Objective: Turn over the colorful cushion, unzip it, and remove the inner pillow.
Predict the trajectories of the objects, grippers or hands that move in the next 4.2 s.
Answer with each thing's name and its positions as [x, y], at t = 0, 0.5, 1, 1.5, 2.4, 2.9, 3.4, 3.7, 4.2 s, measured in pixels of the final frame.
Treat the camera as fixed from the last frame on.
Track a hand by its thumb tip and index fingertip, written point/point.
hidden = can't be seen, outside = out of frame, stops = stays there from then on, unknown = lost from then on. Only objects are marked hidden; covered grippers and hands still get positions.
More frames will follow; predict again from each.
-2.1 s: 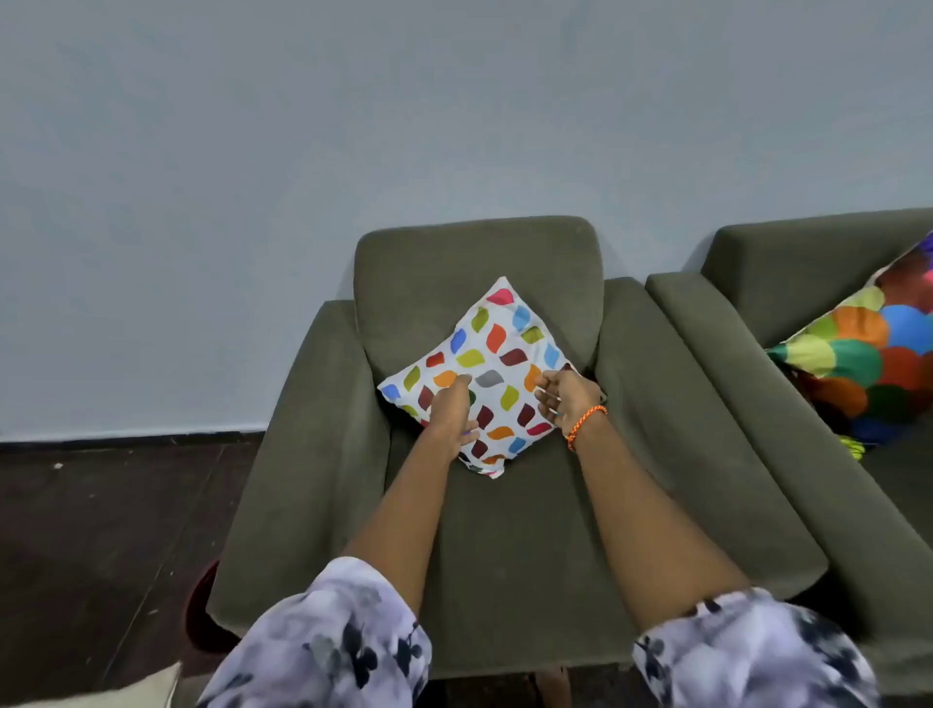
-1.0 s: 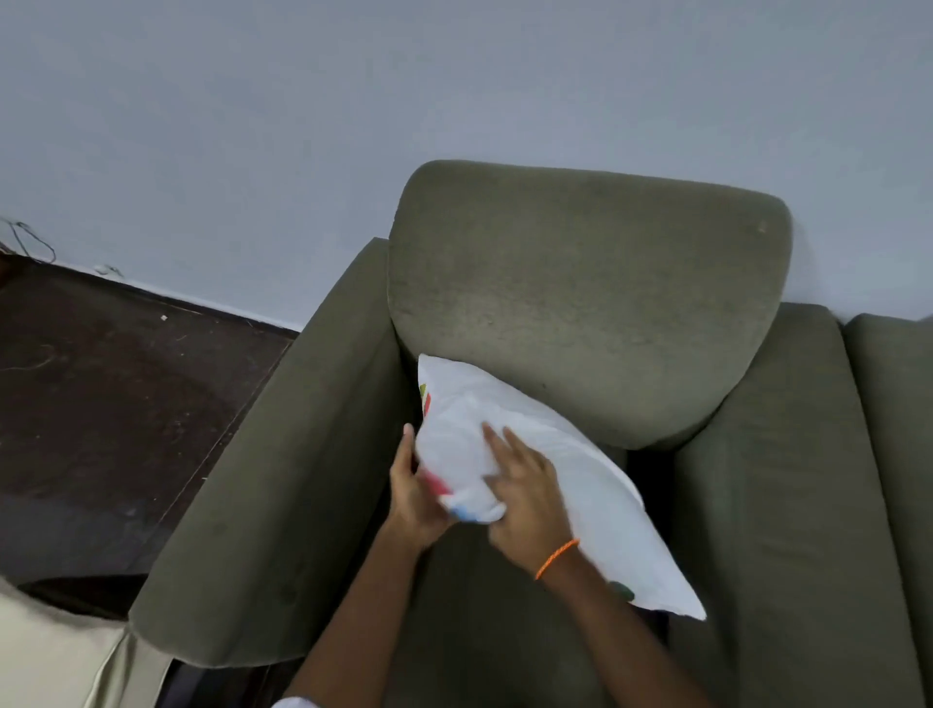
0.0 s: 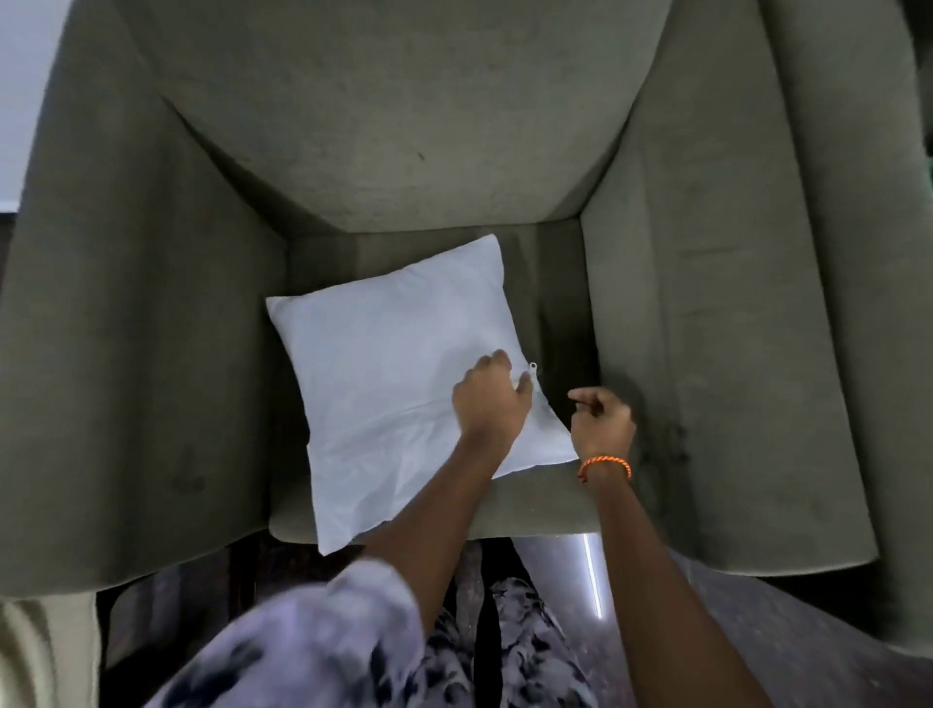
leaf-print cushion cover with white back: [411, 387] [421, 375] [416, 370] [415, 371] [401, 378] [405, 376] [403, 373] [398, 366] [387, 359]
white inner pillow: hidden hidden hidden hidden hidden [426, 428] [442, 412] [386, 428] [361, 429]
left hand: [527, 368]/[508, 365] [524, 360]/[515, 354] [503, 386]/[510, 382] [397, 426]/[405, 427] [315, 449]/[313, 458] [361, 476]/[338, 463] [355, 481]/[342, 450] [360, 458]/[344, 437] [369, 462]/[345, 448]
right hand: [590, 416]/[571, 396] [537, 392]/[532, 390] [535, 394]/[530, 395] [543, 391]/[536, 381] [448, 434]/[443, 425] [389, 490]/[383, 439] [401, 461]/[388, 428] [410, 420]/[394, 409] [388, 431]/[389, 399]

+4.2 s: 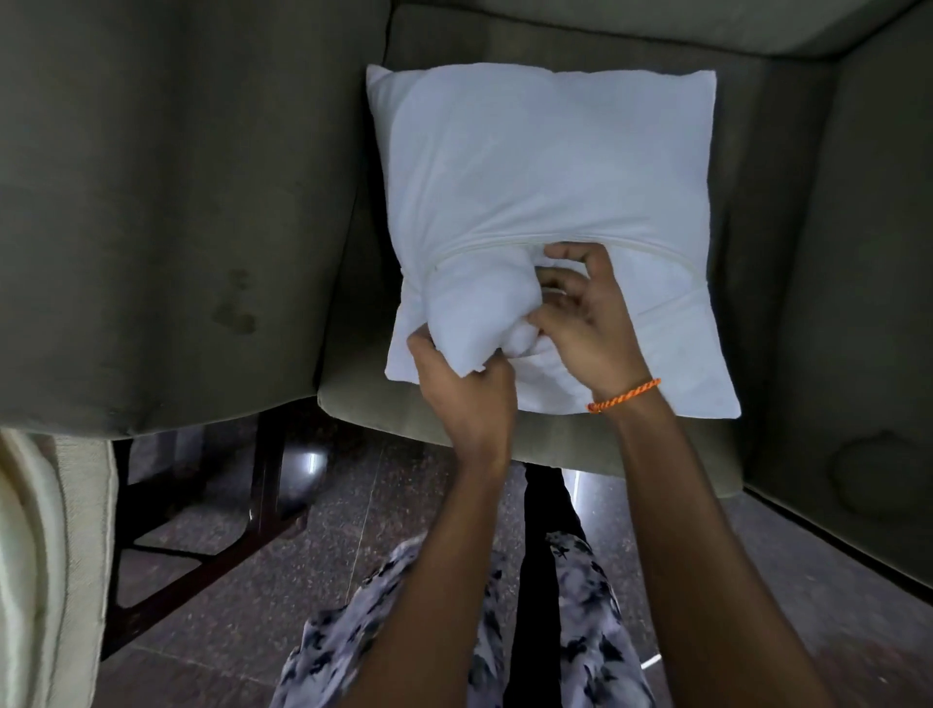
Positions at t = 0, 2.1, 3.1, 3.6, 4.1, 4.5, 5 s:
leaf-print cushion cover with white back: [554, 204] [565, 182] [504, 247] [475, 267] [477, 271] [484, 246] [485, 242]
white inner pillow: [484, 304] [600, 309] [690, 285] [672, 276] [702, 254] stops
left hand: [482, 351]/[452, 324] [589, 360]/[573, 370] [482, 13]/[431, 70] [396, 75]/[378, 87] [354, 81]/[351, 117] [397, 358]/[384, 410] unknown
right hand: [528, 314]/[541, 268] [649, 349]/[640, 338] [746, 179]/[718, 177] [705, 175]/[714, 166] [806, 142]/[809, 148] [689, 304]/[692, 308] [734, 314]/[725, 310]

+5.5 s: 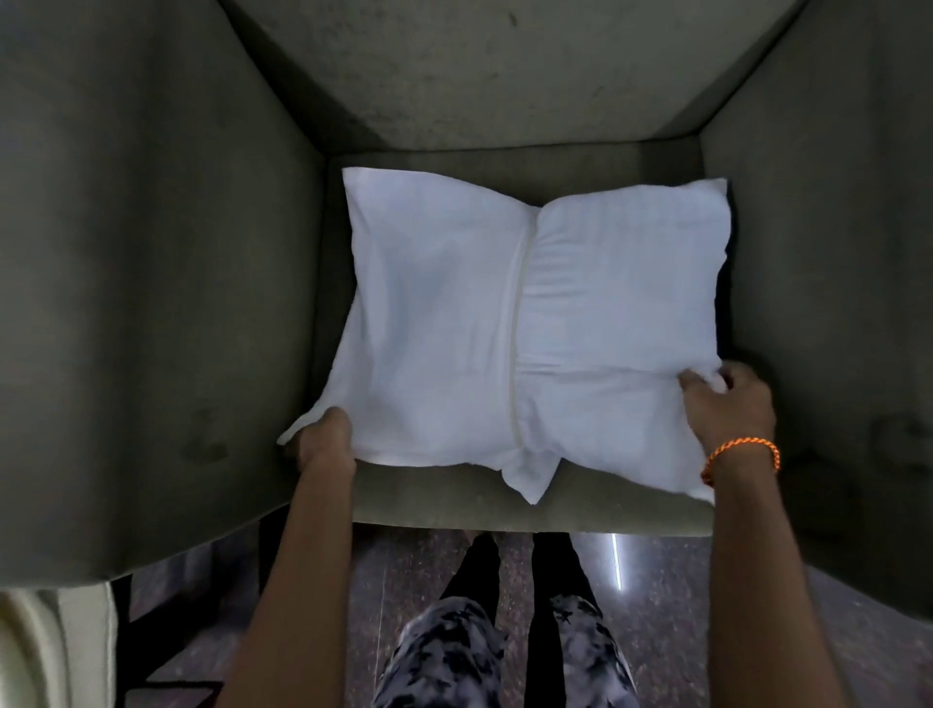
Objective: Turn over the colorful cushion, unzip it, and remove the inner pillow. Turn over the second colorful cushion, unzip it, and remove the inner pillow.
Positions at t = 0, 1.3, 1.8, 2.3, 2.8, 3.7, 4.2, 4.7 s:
leaf-print cushion cover with white back: [434, 328] [429, 350] [423, 378] [363, 313] [425, 431] [482, 401] [862, 321] outside
white inner pillow: [620, 328] [574, 354] [570, 349] [537, 337] [545, 293] [501, 144] stops
left hand: [341, 415]/[318, 436] [390, 197]/[388, 205] [362, 227]/[364, 229] [378, 323]/[339, 336] [342, 365]/[347, 368] [443, 301]/[438, 319] outside outside
right hand: [685, 368]/[701, 364] [584, 221]/[582, 229] [600, 232]/[592, 232] [550, 247]/[615, 232] [603, 206]/[653, 241] [557, 237]/[628, 220] outside outside

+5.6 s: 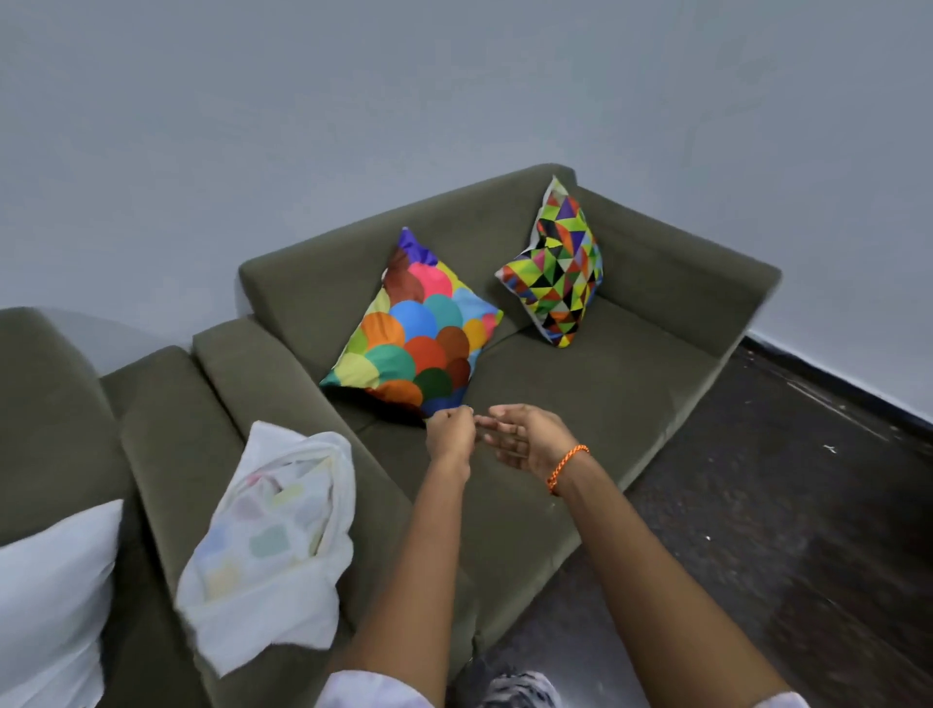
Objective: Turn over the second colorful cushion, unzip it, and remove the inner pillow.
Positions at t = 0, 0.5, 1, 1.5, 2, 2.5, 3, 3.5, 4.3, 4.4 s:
rainbow scallop cushion cover with white back: [415, 328] [415, 328] [415, 328] [419, 330] [436, 345] [477, 389] [473, 425] stops
left hand: [471, 412]/[479, 413] [511, 368]/[521, 366] [474, 333]/[481, 334] [447, 291]/[433, 312] [450, 288]/[440, 327] [451, 397]/[463, 405] [490, 445]/[478, 463] [457, 457]/[437, 468] [500, 452]/[498, 445] [536, 439]/[536, 434]
right hand: [496, 419]/[488, 412] [550, 349]/[545, 345] [515, 307]/[515, 305] [457, 285]/[454, 277] [457, 316]/[461, 314] [512, 418]/[501, 416] [551, 450]/[530, 445] [555, 434]/[554, 435] [562, 437]/[560, 431] [565, 440]/[565, 429]

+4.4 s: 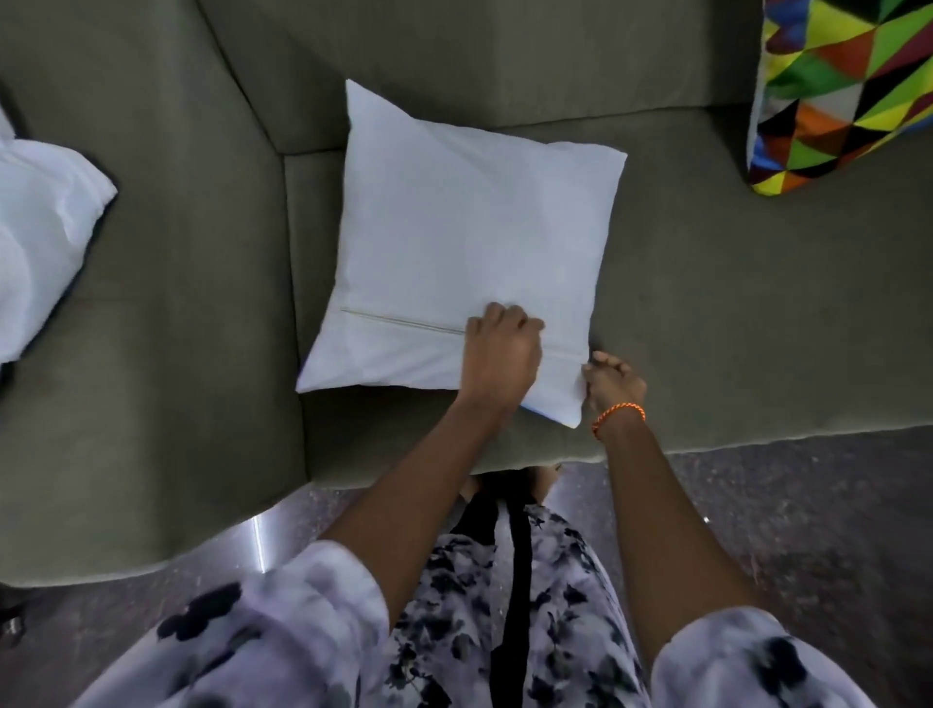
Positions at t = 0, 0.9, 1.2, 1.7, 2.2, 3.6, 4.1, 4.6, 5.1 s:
rainbow scallop cushion cover with white back: [466, 255] [448, 256] [455, 252] [479, 249] [486, 247] [493, 218] [486, 208] [489, 218] [470, 228]
white inner pillow: hidden hidden hidden hidden hidden [449, 327] [435, 336] [480, 341] [435, 336]
left hand: [522, 350]/[530, 342] [538, 368]/[549, 359] [539, 337]/[539, 334] [464, 319]/[462, 327] [442, 316]/[443, 326] [397, 369]/[388, 336] [412, 363]/[403, 353] [537, 318]/[524, 329] [497, 313]/[502, 321]
right hand: [585, 367]/[594, 358] [584, 365]/[606, 362] [595, 355]/[626, 351] [644, 321]/[644, 306] [513, 329]/[505, 327] [489, 297]/[468, 272] [499, 294]/[492, 272] [586, 323]/[605, 312] [568, 347]/[568, 342]

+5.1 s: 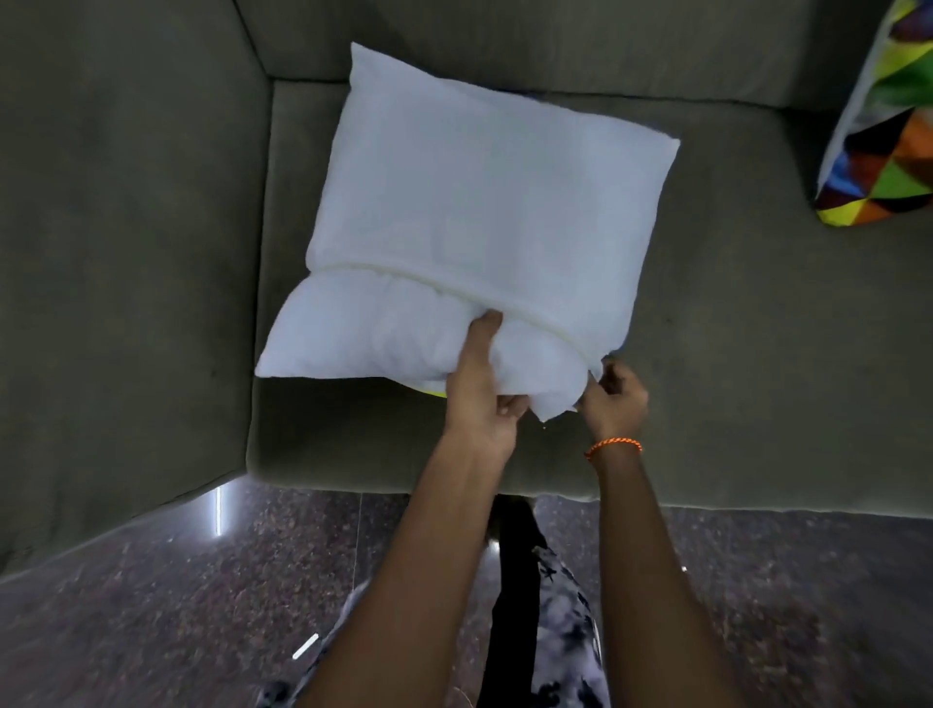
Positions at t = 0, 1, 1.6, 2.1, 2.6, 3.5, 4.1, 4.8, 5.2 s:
rainbow scallop cushion cover with white back: [488, 212] [511, 186] [540, 162] [528, 193] [529, 189] [565, 186] [577, 180] [546, 143] [651, 245]
white inner pillow: [423, 333] [426, 354] [420, 317] [397, 309] [386, 281] [435, 318] [435, 295] [440, 289] [453, 203]
left hand: [505, 318]/[510, 329] [310, 293]/[297, 303] [299, 305]/[291, 316] [568, 348]/[481, 364] [509, 353]/[455, 342] [366, 141]/[347, 161] [317, 176]/[335, 187] [353, 152]/[331, 186] outside/[364, 57]
right hand: [580, 370]/[582, 364] [339, 232]/[332, 208] [410, 160]/[412, 153] [580, 372]/[604, 326] [611, 328]/[603, 312] [399, 156]/[423, 121] [435, 104]/[444, 98] [556, 216]/[595, 175] [684, 269]/[665, 266]

